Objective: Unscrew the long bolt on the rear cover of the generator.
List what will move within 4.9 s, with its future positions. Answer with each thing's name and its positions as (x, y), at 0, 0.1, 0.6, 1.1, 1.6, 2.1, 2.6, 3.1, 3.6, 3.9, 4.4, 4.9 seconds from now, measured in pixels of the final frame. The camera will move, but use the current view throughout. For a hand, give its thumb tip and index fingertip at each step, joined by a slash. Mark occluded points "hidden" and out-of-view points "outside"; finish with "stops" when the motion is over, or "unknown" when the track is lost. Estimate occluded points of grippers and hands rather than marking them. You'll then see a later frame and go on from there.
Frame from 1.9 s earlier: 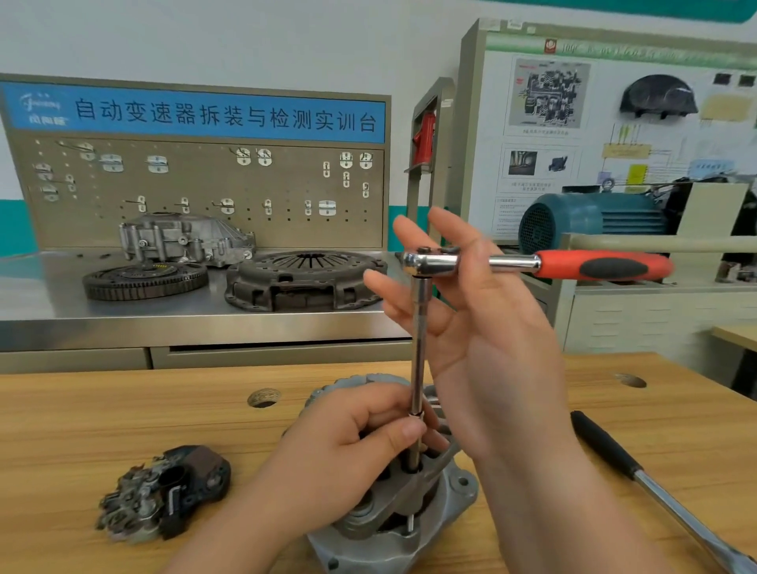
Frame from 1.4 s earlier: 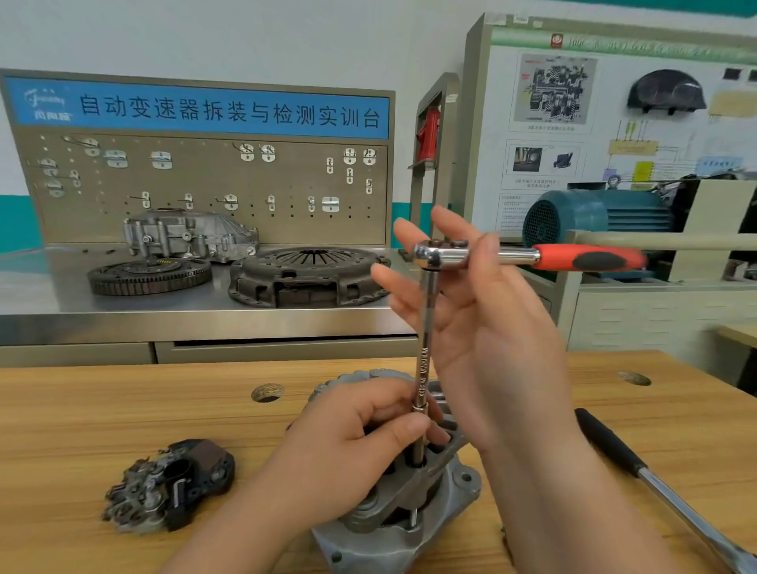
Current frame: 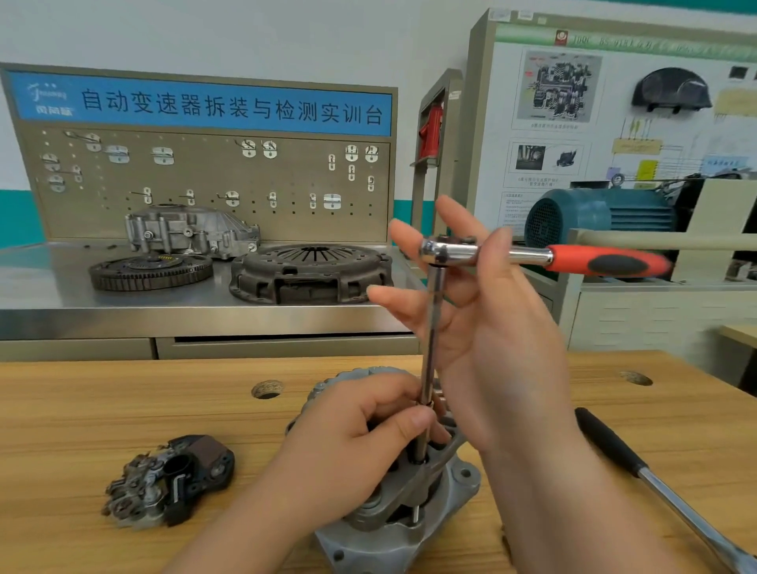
red-handled ratchet wrench with extension and socket: (518, 256) (514, 269) (522, 250) (504, 269) (508, 262) (506, 261) (506, 260) (489, 257) (474, 267) (505, 250) (510, 256) (505, 250)
left hand: (423, 410)/(445, 411) (425, 404)/(443, 408) (431, 408)/(461, 391) (423, 413)/(441, 402) (436, 406)/(452, 396) (438, 414)/(456, 407) (426, 413)/(442, 399) (426, 414)/(443, 402) (432, 413)/(456, 411) (428, 411)/(452, 412) (430, 412)/(450, 403) (428, 409)/(456, 390)
right hand: (497, 227)/(433, 195) (445, 237)/(439, 187) (505, 230)/(418, 207) (438, 236)/(409, 203) (443, 222)/(416, 187) (438, 225)/(419, 184) (434, 238)/(419, 203) (422, 233)/(419, 176) (410, 240)/(414, 186) (449, 225)/(420, 199) (442, 230)/(427, 191) (442, 242)/(428, 201)

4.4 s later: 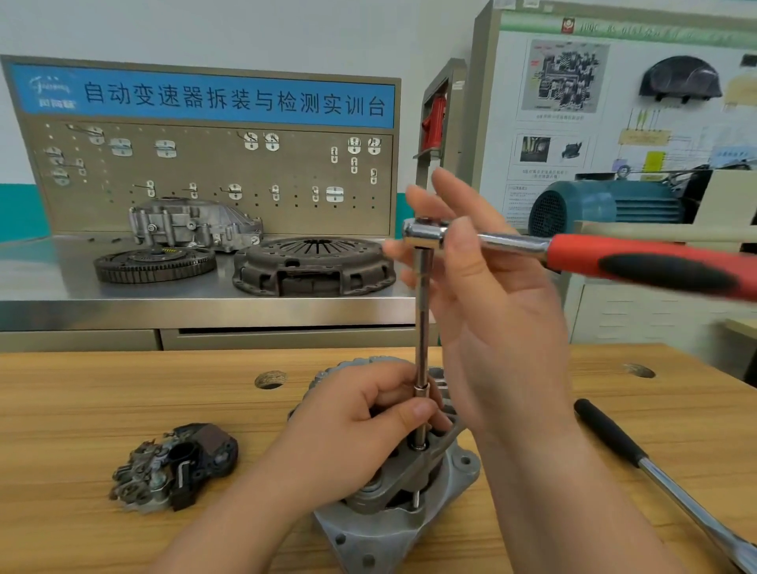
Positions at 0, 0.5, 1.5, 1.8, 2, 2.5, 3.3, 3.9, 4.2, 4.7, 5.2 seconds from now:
red-handled ratchet wrench with extension and socket: (511, 243) (506, 237) (492, 245) (504, 230) (508, 236) (517, 236) (493, 244) (518, 236) (491, 249) (479, 249) (496, 242)
left hand: (430, 399)/(451, 390) (428, 396)/(457, 377) (423, 400)/(439, 391) (420, 394)/(434, 399) (425, 394)/(444, 392) (426, 396)/(443, 388) (426, 394)/(440, 388) (427, 384)/(447, 381) (425, 392)/(442, 389) (425, 392)/(446, 385) (422, 394)/(441, 393)
right hand: (442, 214)/(426, 176) (442, 227)/(428, 186) (443, 219)/(428, 180) (462, 213)/(428, 188) (455, 213)/(432, 184) (482, 206)/(426, 188) (438, 220)/(431, 178) (479, 206)/(431, 188) (425, 228)/(419, 179) (420, 225)/(407, 179) (435, 215)/(416, 179)

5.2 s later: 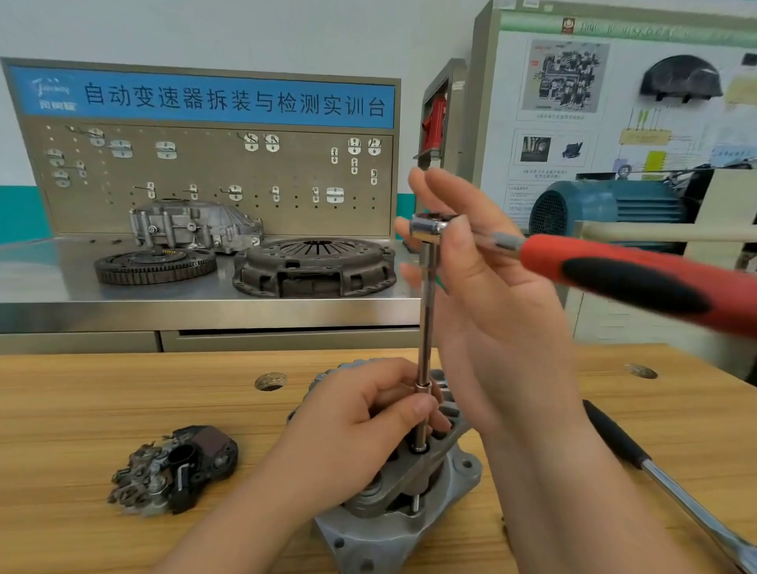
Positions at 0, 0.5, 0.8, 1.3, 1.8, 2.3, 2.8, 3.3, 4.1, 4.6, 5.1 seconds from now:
red-handled ratchet wrench with extension and socket: (497, 243) (513, 240) (517, 238) (512, 243) (513, 247) (521, 237) (517, 243) (512, 245) (518, 229) (509, 227) (498, 223)
right hand: (434, 216)/(415, 180) (453, 204)/(424, 166) (444, 217)/(429, 175) (439, 220)/(421, 193) (438, 211)/(414, 165) (462, 207)/(433, 168) (443, 210)/(422, 177) (441, 220)/(431, 183) (497, 215)/(425, 196) (492, 208)/(429, 190) (463, 211)/(424, 181)

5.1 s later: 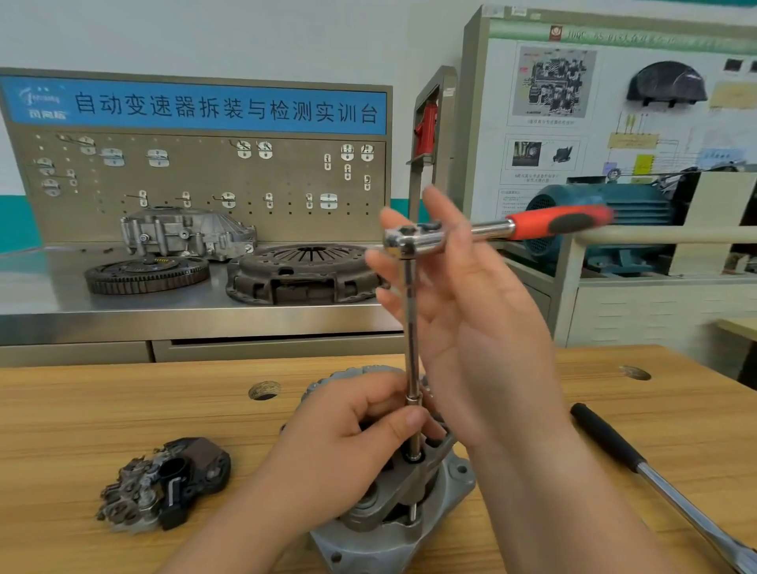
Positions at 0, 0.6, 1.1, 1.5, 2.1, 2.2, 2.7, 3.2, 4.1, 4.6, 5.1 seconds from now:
red-handled ratchet wrench with extension and socket: (487, 231) (490, 250) (497, 251) (486, 256) (511, 244) (494, 236) (506, 236) (484, 232) (492, 235) (500, 234) (500, 237)
left hand: (415, 403)/(437, 405) (422, 400)/(433, 401) (414, 399)/(434, 395) (415, 410)/(432, 397) (429, 400)/(440, 400) (425, 404)/(449, 397) (424, 392)/(447, 392) (425, 397)/(446, 394) stops
right hand: (451, 220)/(413, 190) (429, 221)/(415, 185) (432, 219)/(389, 182) (421, 242)/(403, 203) (469, 216)/(417, 194) (481, 227)/(409, 197) (483, 219)/(419, 190) (471, 221)/(407, 204) (481, 228)/(413, 202) (477, 215)/(419, 190) (467, 216)/(418, 198)

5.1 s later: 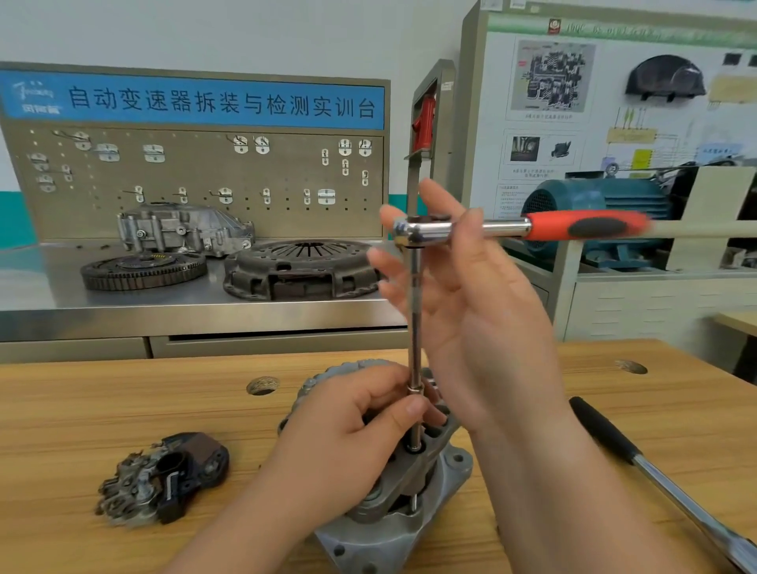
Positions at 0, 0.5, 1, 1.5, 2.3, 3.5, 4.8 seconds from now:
red-handled ratchet wrench with extension and socket: (497, 228) (504, 230) (503, 229) (496, 240) (493, 226) (494, 246) (492, 238)
left hand: (424, 389)/(443, 392) (416, 391)/(434, 392) (420, 386)/(437, 390) (413, 394)/(436, 384) (424, 387)/(447, 384) (420, 391)/(434, 391) (412, 403)/(435, 401)
right hand: (463, 206)/(414, 189) (453, 204)/(420, 179) (443, 208)/(425, 170) (428, 217)/(420, 173) (470, 216)/(405, 198) (415, 220)/(409, 175) (422, 223)/(397, 178)

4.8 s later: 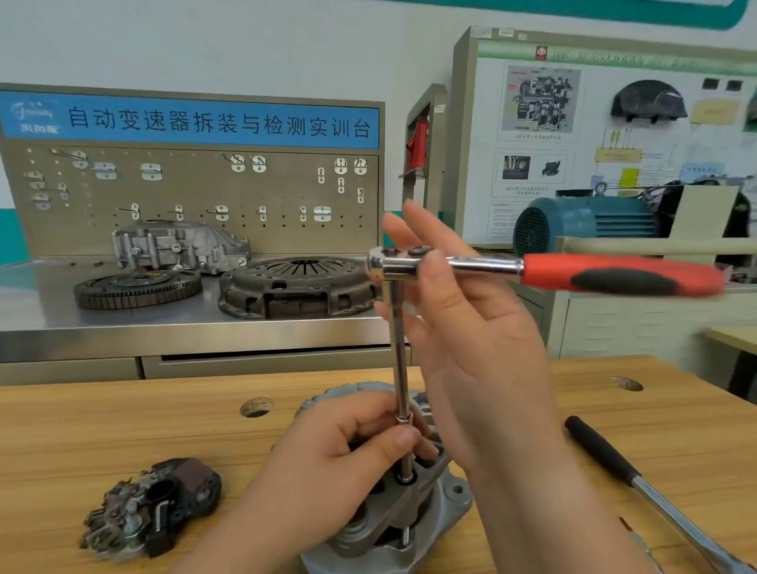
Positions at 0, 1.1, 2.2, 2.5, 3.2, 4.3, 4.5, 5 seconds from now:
red-handled ratchet wrench with extension and socket: (485, 265) (495, 265) (492, 258) (483, 269) (495, 256) (472, 255) (472, 249) (383, 181)
left hand: (408, 429)/(431, 426) (418, 432)/(433, 422) (419, 429)/(441, 408) (417, 434)/(430, 425) (414, 427)/(437, 409) (412, 423)/(435, 422) (408, 419)/(431, 422) (364, 369)/(392, 370)
right hand: (416, 254)/(392, 210) (434, 246)/(400, 210) (464, 238)/(399, 219) (396, 262)/(398, 214) (472, 244)/(407, 225) (465, 248)/(386, 248) (457, 246)/(383, 252) (373, 425)/(380, 429)

